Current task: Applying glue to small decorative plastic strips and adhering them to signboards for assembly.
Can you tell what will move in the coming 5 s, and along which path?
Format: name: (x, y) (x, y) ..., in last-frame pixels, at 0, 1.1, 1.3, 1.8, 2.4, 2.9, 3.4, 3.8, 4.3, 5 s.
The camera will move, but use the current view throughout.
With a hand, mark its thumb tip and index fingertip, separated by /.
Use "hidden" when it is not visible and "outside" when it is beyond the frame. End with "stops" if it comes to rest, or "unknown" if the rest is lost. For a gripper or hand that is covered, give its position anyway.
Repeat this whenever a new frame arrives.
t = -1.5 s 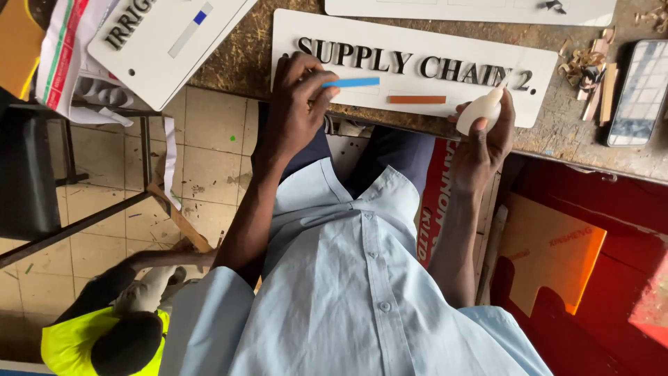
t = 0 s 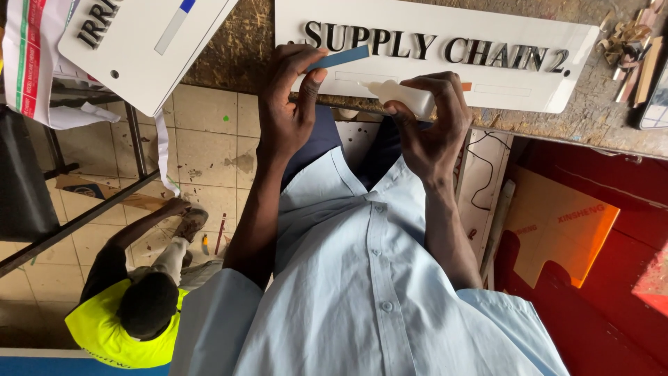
blue plastic strip: (338, 59) (334, 56) (334, 56) (335, 56) (336, 58) (347, 63) (353, 64) (351, 61) (353, 58) (364, 61)
translucent white glue bottle: (405, 98) (400, 96) (400, 95) (408, 98) (422, 100) (436, 103) (446, 106) (453, 107) (474, 105) (460, 111)
left hand: (318, 71)/(326, 54) (318, 73)/(322, 53) (318, 73)/(322, 54) (319, 73)/(324, 54) (319, 74)/(326, 55) (324, 74)/(333, 57) (329, 76)/(338, 59) (331, 76)/(336, 57) (335, 72)/(341, 55) (347, 75)/(354, 58)
right hand: (389, 104)/(408, 84) (382, 102)/(401, 85) (383, 103)/(402, 85) (390, 104)/(409, 85) (406, 103)/(422, 88) (422, 106)/(438, 91) (432, 108)/(453, 96) (442, 110)/(460, 97) (476, 113)/(475, 98) (445, 118)/(465, 105)

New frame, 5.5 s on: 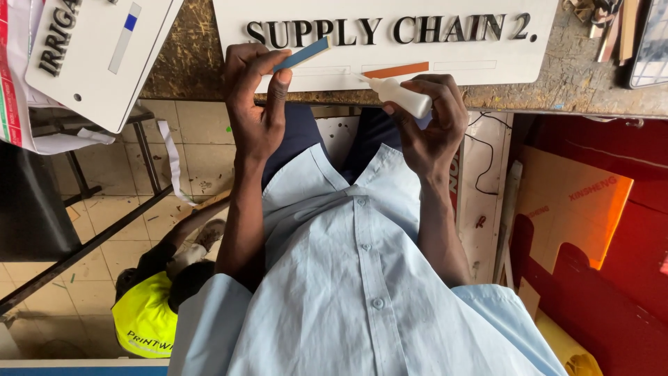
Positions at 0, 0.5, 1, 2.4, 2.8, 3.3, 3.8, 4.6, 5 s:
blue plastic strip: (302, 55) (301, 55) (303, 58) (334, 124) (333, 134) (306, 151) (309, 105) (309, 67) (315, 68)
translucent white glue bottle: (402, 97) (402, 96) (417, 93) (588, 38) stops
left hand: (284, 74)/(288, 54) (285, 72)/(289, 54) (288, 75)/(294, 55) (315, 134)/(322, 125) (325, 142)/(320, 137) (280, 149)/(292, 143) (280, 113)/(282, 98) (275, 74)/(275, 64) (277, 73)/(282, 61)
right hand: (385, 105)/(406, 87) (386, 107)/(406, 87) (411, 100)/(423, 87) (361, 117)/(358, 98) (371, 137)/(367, 126) (334, 158)/(333, 145) (343, 107)/(342, 95) (350, 70)/(341, 57) (352, 67)/(348, 62)

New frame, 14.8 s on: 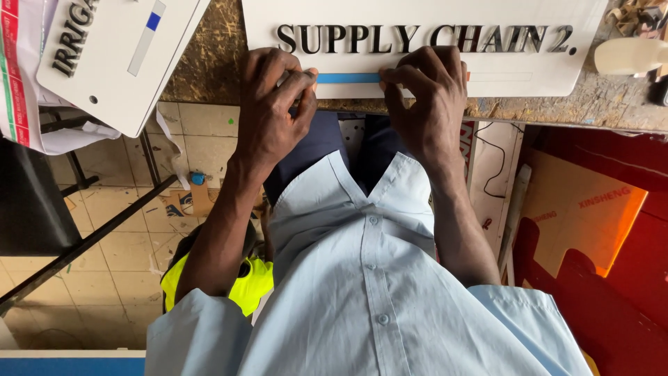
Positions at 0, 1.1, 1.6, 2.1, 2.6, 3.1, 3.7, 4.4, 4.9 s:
orange-brown plastic strip: (469, 76) (469, 76) (469, 76) (469, 76) (418, 97) (443, 98) (511, 175) (629, 119) (625, 96)
left hand: (316, 79)/(309, 84) (314, 85)/(313, 76) (310, 85)/(312, 76) (302, 89)/(309, 72) (276, 79)/(284, 66) (365, 112)/(371, 95) (411, 127)/(434, 117) (450, 108)/(460, 91) (449, 96)/(457, 80)
right hand: (386, 77)/(385, 80) (385, 82)/(384, 78) (384, 82)/(382, 77) (441, 84)/(435, 80) (455, 87)/(452, 71) (458, 91)/(449, 87) (453, 131)/(450, 144) (498, 108)/(503, 103) (606, 90)/(640, 86)

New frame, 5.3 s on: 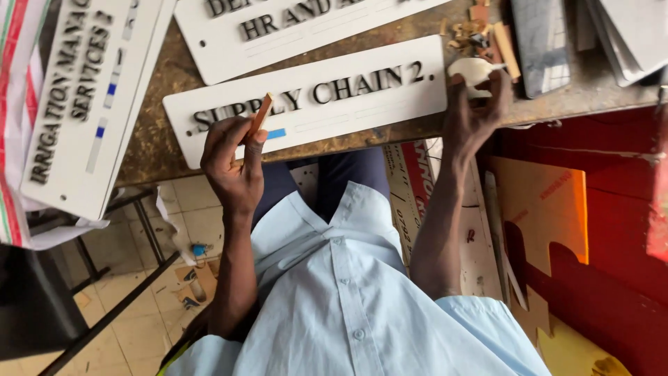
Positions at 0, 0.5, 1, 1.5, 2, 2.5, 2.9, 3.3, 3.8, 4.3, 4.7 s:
orange-brown plastic strip: (260, 116) (178, 142) (200, 148) (189, 143) (193, 141) (203, 141) (203, 138) (203, 139) (206, 142) (212, 144) (225, 145)
translucent white glue bottle: (472, 75) (399, 113) (368, 133) (354, 137) (347, 136) (345, 138) (344, 138) (344, 139) (349, 139) (360, 139) (368, 137)
left hand: (260, 134)/(255, 121) (247, 146)/(234, 132) (250, 140)/(246, 128) (226, 141)/(224, 129) (231, 140)/(228, 130) (242, 142)/(236, 132) (241, 141)/(234, 132) (241, 142)/(234, 133) (242, 142)/(237, 133) (248, 143)/(243, 135) (255, 143)/(249, 135)
right hand: (459, 74)/(481, 69) (402, 125)/(409, 96) (364, 134)/(370, 118) (347, 142)/(360, 129) (337, 141)/(352, 127) (333, 145)/(350, 132) (330, 144)/(347, 132) (330, 144)/(346, 133) (335, 143)/(352, 131) (347, 143)/(364, 131) (356, 141)/(372, 131)

